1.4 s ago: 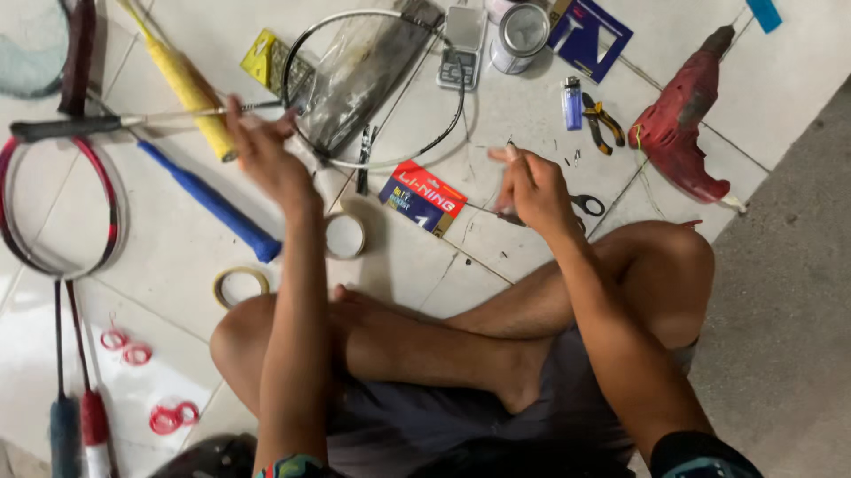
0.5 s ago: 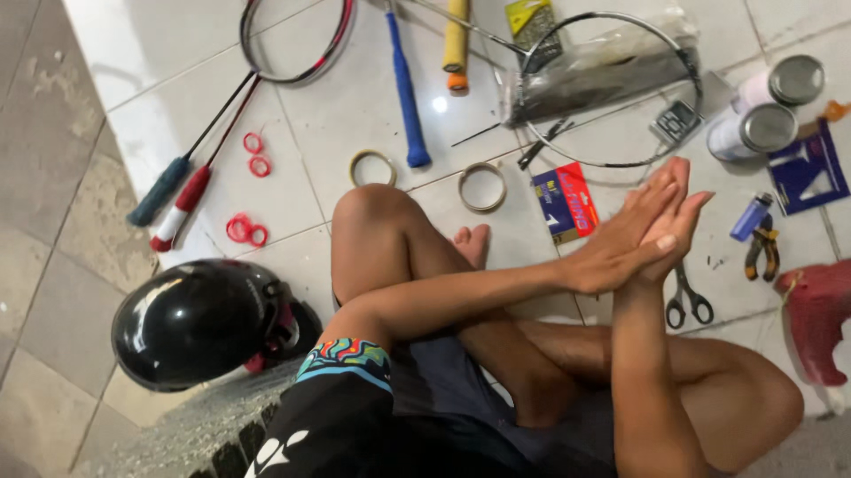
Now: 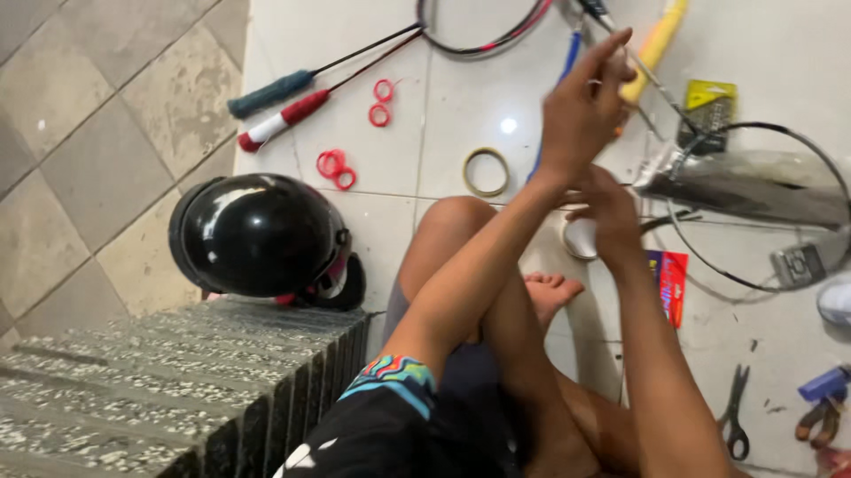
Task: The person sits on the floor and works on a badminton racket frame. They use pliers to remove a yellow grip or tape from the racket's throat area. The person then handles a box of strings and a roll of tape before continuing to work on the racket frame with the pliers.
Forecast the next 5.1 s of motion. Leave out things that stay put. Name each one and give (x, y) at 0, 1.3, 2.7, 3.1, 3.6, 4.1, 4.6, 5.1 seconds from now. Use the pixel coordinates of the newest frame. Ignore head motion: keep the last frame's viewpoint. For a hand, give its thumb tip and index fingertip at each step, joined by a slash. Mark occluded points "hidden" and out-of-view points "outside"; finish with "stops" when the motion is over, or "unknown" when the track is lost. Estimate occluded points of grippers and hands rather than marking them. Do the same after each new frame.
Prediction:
yellowish roll of clear tape: (485, 171) (710, 263) (738, 248) (718, 226) (699, 219) (725, 238) (773, 260) (832, 287)
left hand: (619, 62)/(625, 32) (760, 202)/(738, 252) (757, 273)/(785, 263) (747, 249)/(773, 238) (750, 252)/(733, 245) (778, 241)/(766, 243) outside outside
right hand: (587, 189)/(570, 167) (767, 306)/(827, 283) outside outside outside outside outside outside

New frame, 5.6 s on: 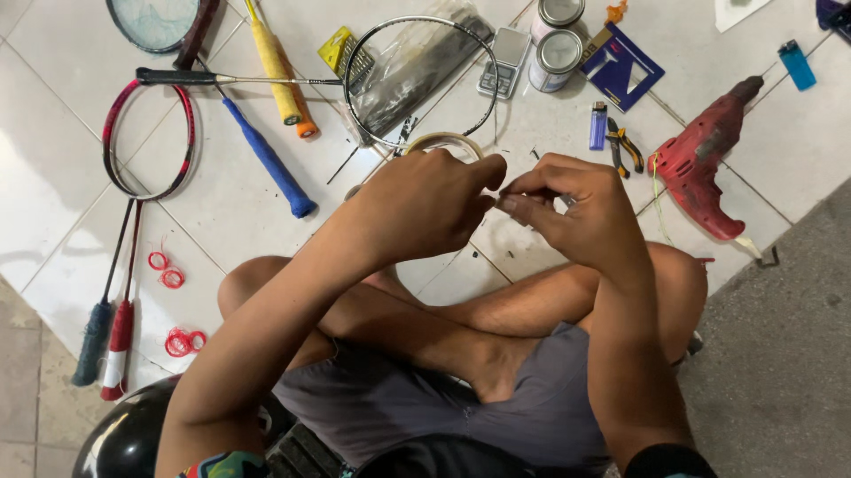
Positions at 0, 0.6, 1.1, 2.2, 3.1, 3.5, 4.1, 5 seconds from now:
black and white badminton racket: (343, 82) (343, 82) (343, 82) (397, 5) (274, 65) (233, 75) (206, 77) (214, 82)
yellowish roll of clear tape: (441, 153) (432, 217) (427, 245) stops
strip of clear tape: hidden hidden hidden (654, 174) (610, 121) hidden hidden hidden
left hand: (481, 200)/(484, 189) (427, 238)/(423, 197) (474, 170)/(463, 147) (511, 143)/(475, 150) (332, 234)/(327, 230) (281, 246)/(275, 245) (273, 267)/(283, 238) (284, 250)/(271, 251)
right hand: (504, 201)/(508, 195) (618, 131)/(625, 131) (619, 145)/(613, 133) (693, 140)/(695, 120) (636, 110)/(558, 56) (373, 4)/outside (253, 243)/(181, 214) (288, 209)/(226, 197)

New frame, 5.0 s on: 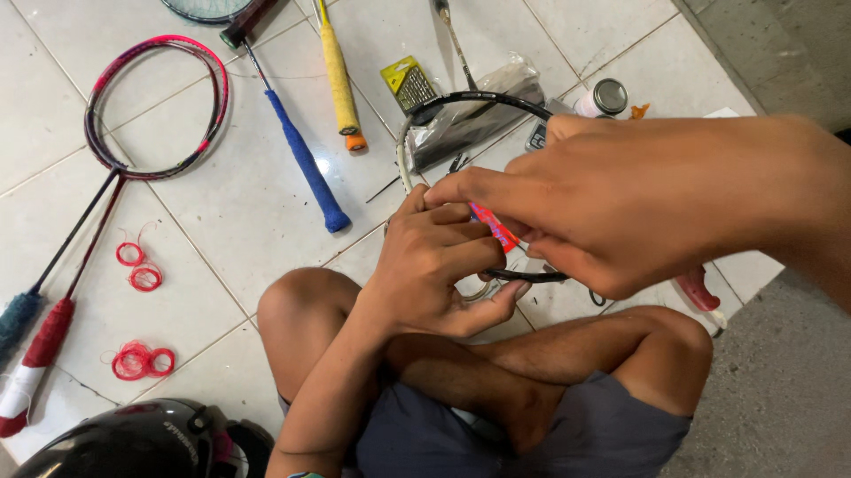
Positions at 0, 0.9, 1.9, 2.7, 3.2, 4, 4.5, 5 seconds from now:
black and white badminton racket: (473, 94) (534, 82) (532, 79) (534, 86) (533, 94) (493, 71) (524, 92) (545, 98)
left hand: (523, 276)/(486, 274) (549, 272)/(557, 270) (545, 257)/(553, 255) (545, 284)/(534, 265) (557, 275)/(560, 279) (506, 242)/(522, 245) (532, 264)/(547, 265) (536, 272)/(554, 260)
right hand: (542, 236)/(439, 208) (571, 165)/(549, 119) (680, 423)/(617, 459) (553, 103)/(523, 143) (659, 16)/(527, 76) (521, 305)/(495, 319) (773, 290)/(718, 309) (558, 120)/(523, 159)

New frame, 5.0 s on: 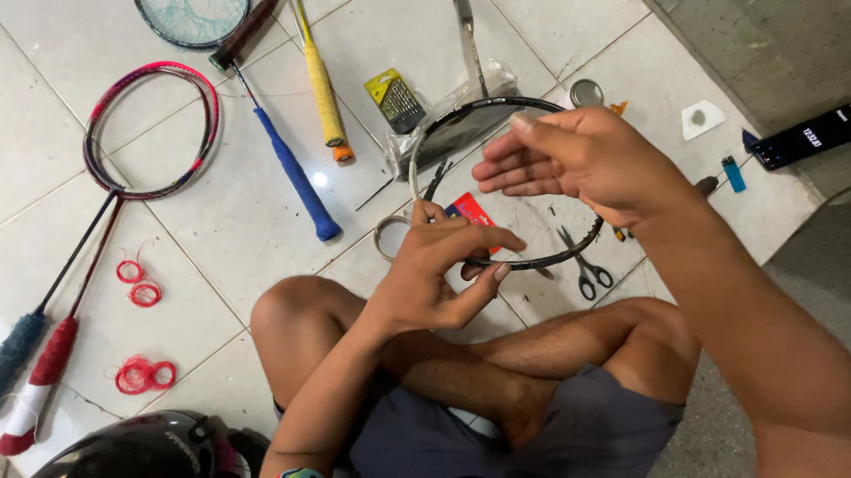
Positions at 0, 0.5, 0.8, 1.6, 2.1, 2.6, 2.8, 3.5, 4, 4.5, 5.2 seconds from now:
left hand: (504, 264)/(520, 252) (507, 267)/(526, 267) (493, 259)/(516, 263) (496, 268)/(511, 263) (495, 259)/(503, 259) (503, 269)/(512, 264) (502, 268)/(512, 248) (502, 265)/(522, 268) (486, 271)/(500, 268) (478, 256)/(494, 260) (488, 271)/(495, 267)
right hand: (515, 121)/(489, 159) (665, 30)/(560, 42) (582, 340)/(544, 303) (503, 310)/(492, 247) (598, 409)/(577, 440) (546, 115)/(509, 143) (504, 139)/(483, 164) (666, 76)/(575, 94) (486, 301)/(489, 225) (566, 403)/(542, 422) (513, 150)/(482, 179)

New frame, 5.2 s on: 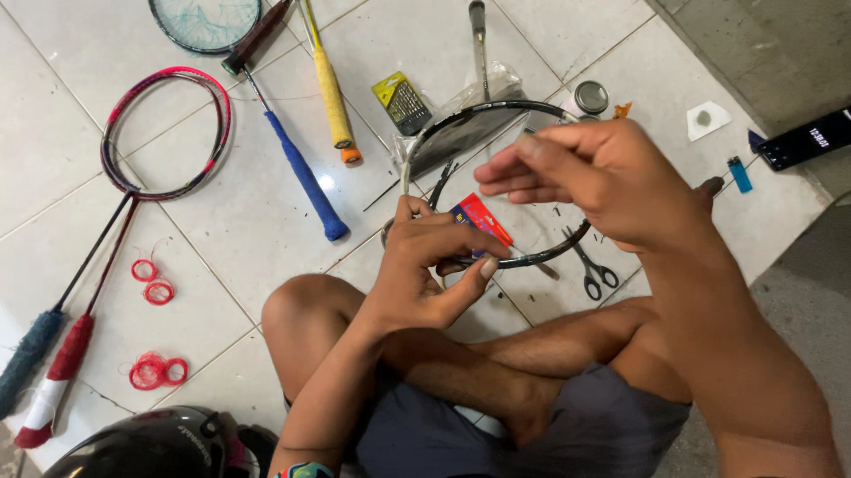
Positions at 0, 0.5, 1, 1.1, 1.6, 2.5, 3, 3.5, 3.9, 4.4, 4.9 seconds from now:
black and white badminton racket: (487, 104) (487, 104) (483, 104) (482, 100) (504, 106) (508, 110) (499, 112) (498, 113) (494, 113) (483, 112) (492, 121)
strip of clear tape: hidden hidden hidden hidden hidden hidden hidden hidden hidden (549, 327) (528, 251)
left hand: (496, 261)/(503, 257) (517, 271)/(529, 250) (511, 267)/(525, 250) (508, 263)/(520, 249) (510, 264)/(527, 253) (509, 264)/(522, 257) (502, 267)/(524, 255) (494, 262)/(519, 257) (490, 257)/(512, 252) (483, 256)/(502, 254) (495, 273)/(515, 266)
right hand: (520, 144)/(490, 172) (507, 151)/(486, 180) (614, 107)/(548, 68) (711, 119)/(636, 91) (509, 291)/(498, 246) (594, 157)/(545, 196) (512, 163)/(495, 193) (652, 117)/(576, 106) (513, 289)/(522, 207) (571, 373)/(543, 393) (535, 180)/(514, 218)

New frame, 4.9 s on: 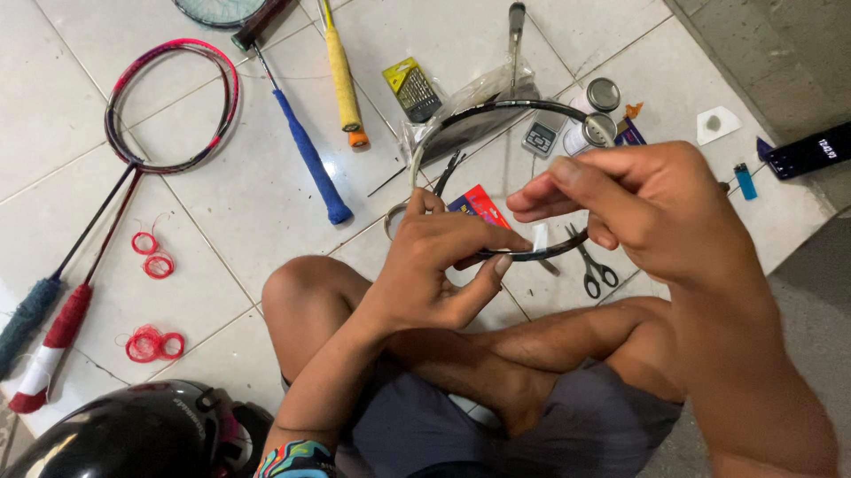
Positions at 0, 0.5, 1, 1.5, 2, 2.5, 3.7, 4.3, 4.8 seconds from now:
black and white badminton racket: (512, 102) (512, 103) (506, 97) (504, 99) (521, 111) (528, 112) (537, 121) (550, 127) (547, 130)
strip of clear tape: (540, 236) (546, 259) (553, 285) (561, 313) (517, 215) (508, 207) hidden (540, 234) hidden
left hand: (505, 257)/(526, 251) (502, 253)/(534, 250) (484, 245)/(515, 238) (482, 244)/(515, 239) (490, 255)/(514, 245) (505, 269)/(538, 246) (502, 256)/(524, 248) (533, 282)/(542, 256) (522, 274)/(536, 255)
right hand: (553, 164)/(528, 202) (565, 163)/(519, 177) (540, 218)/(598, 202) (537, 291)/(538, 275) (518, 199)/(526, 206) (521, 210)/(532, 222) (534, 252)/(536, 244) (547, 234)/(557, 261) (573, 252)/(553, 181)

